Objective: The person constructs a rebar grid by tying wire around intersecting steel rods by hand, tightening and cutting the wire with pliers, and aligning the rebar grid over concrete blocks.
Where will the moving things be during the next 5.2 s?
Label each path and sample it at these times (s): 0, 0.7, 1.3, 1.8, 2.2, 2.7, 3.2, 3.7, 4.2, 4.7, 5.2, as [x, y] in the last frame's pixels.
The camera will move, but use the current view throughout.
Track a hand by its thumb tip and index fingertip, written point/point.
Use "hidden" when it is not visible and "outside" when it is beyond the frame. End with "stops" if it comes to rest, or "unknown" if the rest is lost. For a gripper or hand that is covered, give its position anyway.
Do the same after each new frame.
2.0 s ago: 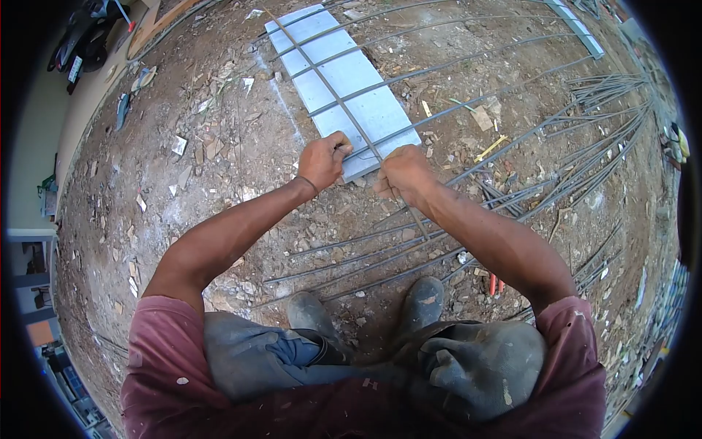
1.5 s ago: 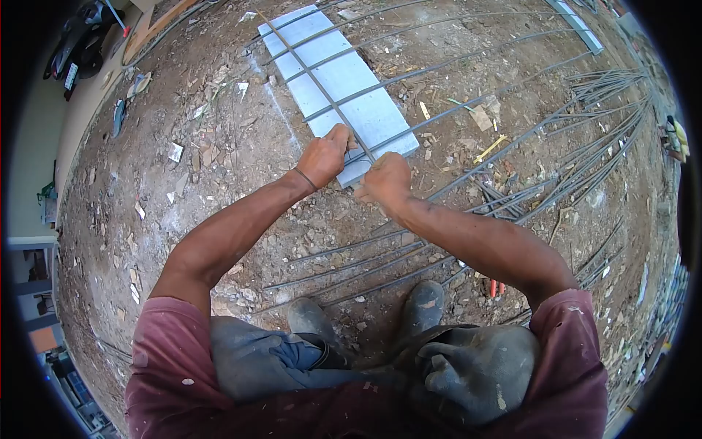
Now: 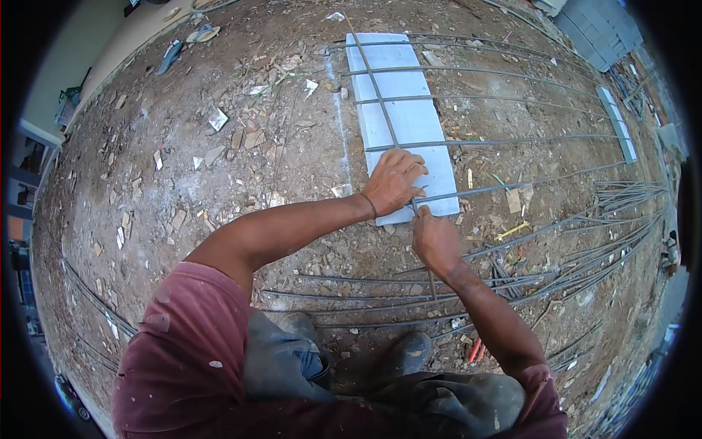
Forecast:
short rusty rebar rod: [395, 143] [408, 159] [406, 153] [407, 152] [403, 155] [402, 151] [403, 155] [404, 156] [403, 155] [404, 158] [415, 185]
thin tie wire piece: hidden hidden [421, 216] [417, 201] [416, 204] [419, 198] [422, 206] [423, 208] [425, 218] [427, 211] [420, 219]
left hand: [421, 187]/[424, 170] [409, 200]/[422, 175] [418, 202]/[415, 196] [414, 204]/[423, 197] [413, 209]/[419, 203] [416, 208]/[418, 199] [416, 208]/[416, 201] [416, 207]/[417, 204] [417, 208]/[417, 202] [416, 209]/[420, 200] [412, 227]/[417, 193]
right hand: [418, 220]/[422, 217] [426, 219]/[431, 221] [423, 230]/[429, 233] [422, 205]/[425, 199] [425, 205]/[429, 202] [428, 194]/[431, 196] [428, 217]/[435, 220] [438, 205]/[436, 204] [434, 230]/[440, 232] [437, 212]/[439, 216] [432, 226]/[433, 229]

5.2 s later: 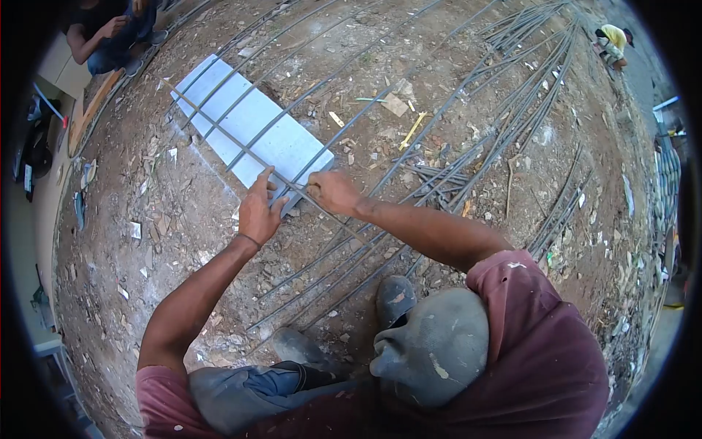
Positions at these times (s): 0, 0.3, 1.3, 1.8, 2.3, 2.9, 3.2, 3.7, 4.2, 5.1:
red and yellow handled pliers: [432, 261] [432, 261] [432, 261] [432, 261] [432, 261] [432, 261] [432, 261] [432, 261] [432, 261] [428, 216]
short rusty rebar rod: [268, 168] [267, 166] [255, 155] [255, 156] [257, 158] [256, 157] [258, 158] [260, 154] [272, 167] [253, 177]
long gray rebar rod: [378, 97] [378, 97] [386, 83] [387, 81] [388, 87] [396, 73] [396, 76] [399, 72] [398, 76] [386, 85]
thin tie wire piece: [296, 189] [294, 187] [288, 179] [286, 175] [291, 170] [287, 176] [293, 179] [299, 168] [292, 179] [292, 179]
left hand: [289, 201]/[273, 173] [292, 194]/[288, 173] [283, 183]/[288, 174] [279, 168]/[278, 182] [284, 173]/[285, 177] [279, 170]/[281, 177] [283, 175]/[286, 178] [286, 167]/[291, 175] [283, 173]/[287, 179] [286, 203]/[281, 188]
right hand: [310, 187]/[316, 188] [314, 185]/[317, 184] [295, 186]/[296, 193] [286, 174]/[279, 174] [289, 155]/[291, 152] [284, 175]/[288, 169] [296, 185]/[296, 185] [301, 165]/[304, 161] [317, 138]/[322, 149] [446, 206]/[450, 210]

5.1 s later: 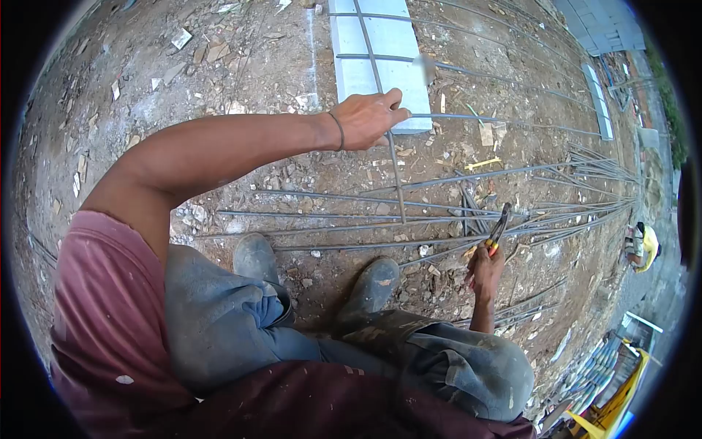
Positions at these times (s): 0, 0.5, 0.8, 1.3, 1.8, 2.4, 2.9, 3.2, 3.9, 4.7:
red and yellow handled pliers: [494, 240] [451, 153] [422, 121] [406, 114] [390, 95] [365, 112] [393, 120] [387, 112] [357, 91] [350, 71]
short rusty rebar rod: [378, 86] [380, 91] [380, 85] [386, 76] [385, 73] [383, 81] [397, 98] [395, 100] [396, 93] [395, 94]
thin tie wire piece: [389, 116] [389, 116] [389, 116] [391, 118] [385, 114] [378, 118] [388, 127] [384, 122] [370, 110] [368, 110]
left hand: [386, 132]/[393, 117] [378, 150]/[387, 141] [382, 177]/[397, 153] [406, 171]/[407, 160] [409, 172]/[411, 160] [350, 68]/[364, 52] [386, 74]/[395, 56] [384, 76]/[390, 57] stops
right hand: [482, 240]/[481, 245] [432, 160]/[430, 169] [432, 135]/[439, 139] [450, 143]/[443, 97] [441, 106]/[438, 82] [409, 150]/[432, 157] [418, 160]/[432, 173] [414, 157]/[429, 164] [414, 121]/[440, 141] [425, 99]/[428, 83]

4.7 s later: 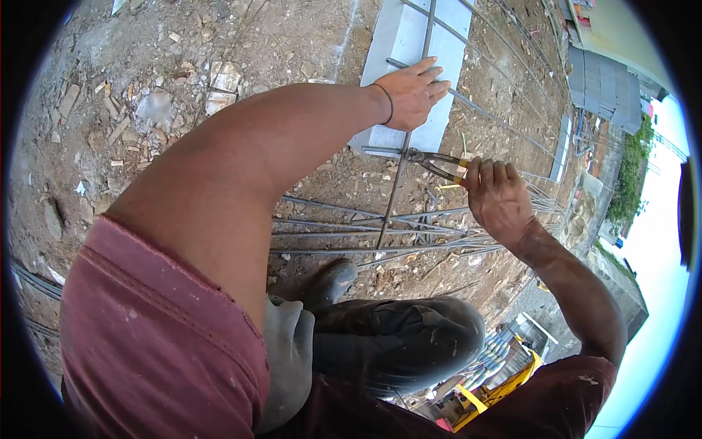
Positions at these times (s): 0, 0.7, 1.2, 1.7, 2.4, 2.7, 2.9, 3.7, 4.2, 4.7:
red and yellow handled pliers: [454, 169] [455, 163] [446, 197] [447, 200] [464, 254] [465, 248] [461, 250] outside [508, 427] outside
short rusty rebar rod: [415, 112] [414, 112] [413, 112] [410, 113] [384, 36] stops
right hand: [468, 178]/[480, 165] [467, 176]/[475, 147] [453, 194]/[455, 219] [450, 197]/[449, 207] [435, 250]/[423, 253] [442, 244]/[442, 238] [434, 252]/[430, 243] outside [480, 427]/[476, 429] outside

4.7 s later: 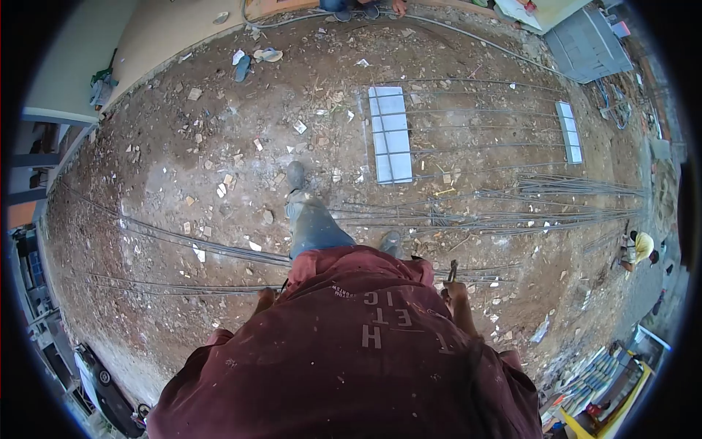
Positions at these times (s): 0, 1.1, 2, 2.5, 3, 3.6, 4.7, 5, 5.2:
red and yellow handled pliers: [451, 280] [327, 198] [342, 130] stops
long gray rebar rod: [477, 80] [477, 80] [477, 80] [477, 80] [419, 68] [426, 69] [421, 66] [423, 66] [427, 66]
thin tie wire piece: hidden hidden hidden [362, 78] [378, 95] [355, 107] stops
left hand: [271, 279]/[273, 278] [298, 60]/[303, 63] [343, 64]/[345, 67] [367, 74]/[368, 76] [369, 79]/[369, 77] [370, 79]/[374, 78] [378, 74]/[374, 79] stops
right hand: [444, 279]/[443, 282] [322, 179]/[318, 187] [343, 124]/[349, 128] [363, 79]/[359, 79] [374, 98]/[369, 98] [354, 108]/[350, 109] stops

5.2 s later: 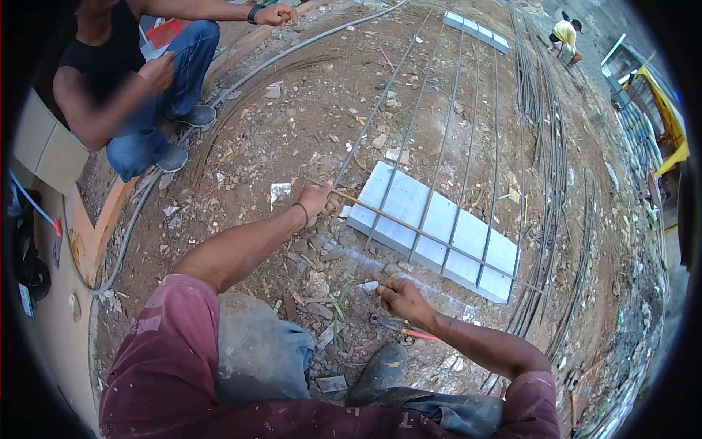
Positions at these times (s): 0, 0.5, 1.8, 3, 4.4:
long gray rebar rod: [391, 82] [391, 79] [378, 98] [384, 87] [382, 86]
thin tie wire piece: [378, 283] [376, 282] [342, 194] [327, 182] [330, 176]
left hand: [331, 178]/[334, 194] [333, 175]/[335, 193] [329, 177]/[330, 188] [327, 183]/[326, 191] [330, 171]/[334, 179]
right hand: [380, 284]/[379, 297] [374, 283]/[374, 295] [348, 207]/[350, 206] [328, 186]/[322, 174] [336, 170]/[336, 171]

